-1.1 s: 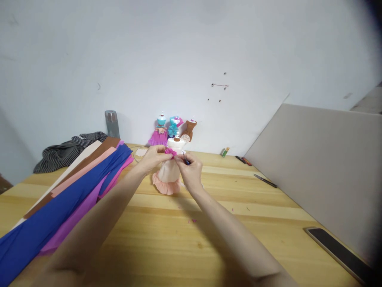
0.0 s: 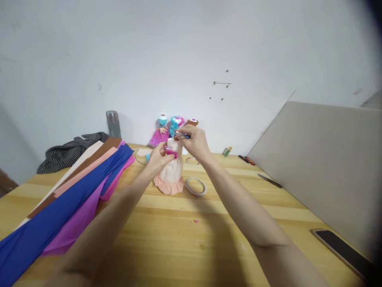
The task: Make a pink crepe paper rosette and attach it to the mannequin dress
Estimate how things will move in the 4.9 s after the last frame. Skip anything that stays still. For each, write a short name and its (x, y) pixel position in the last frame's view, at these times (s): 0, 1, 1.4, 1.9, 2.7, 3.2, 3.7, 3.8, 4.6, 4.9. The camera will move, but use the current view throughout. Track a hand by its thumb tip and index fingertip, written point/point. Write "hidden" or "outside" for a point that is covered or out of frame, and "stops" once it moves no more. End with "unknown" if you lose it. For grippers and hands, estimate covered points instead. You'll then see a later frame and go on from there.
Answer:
small dark blue scissors: (185, 136) (184, 135) (197, 148) (187, 162) (187, 159) stops
left hand: (176, 156)/(173, 146) (176, 151)/(172, 140) (174, 150)/(170, 142) (170, 155)/(169, 159) stops
right hand: (177, 134)/(174, 138) (176, 134)/(172, 135) (187, 146)/(189, 135) (179, 159)/(180, 161) (178, 156)/(180, 160) (177, 155)/(180, 160) (177, 155)/(183, 160) (178, 154)/(183, 155) (176, 155)/(178, 155) (176, 154)/(178, 155)

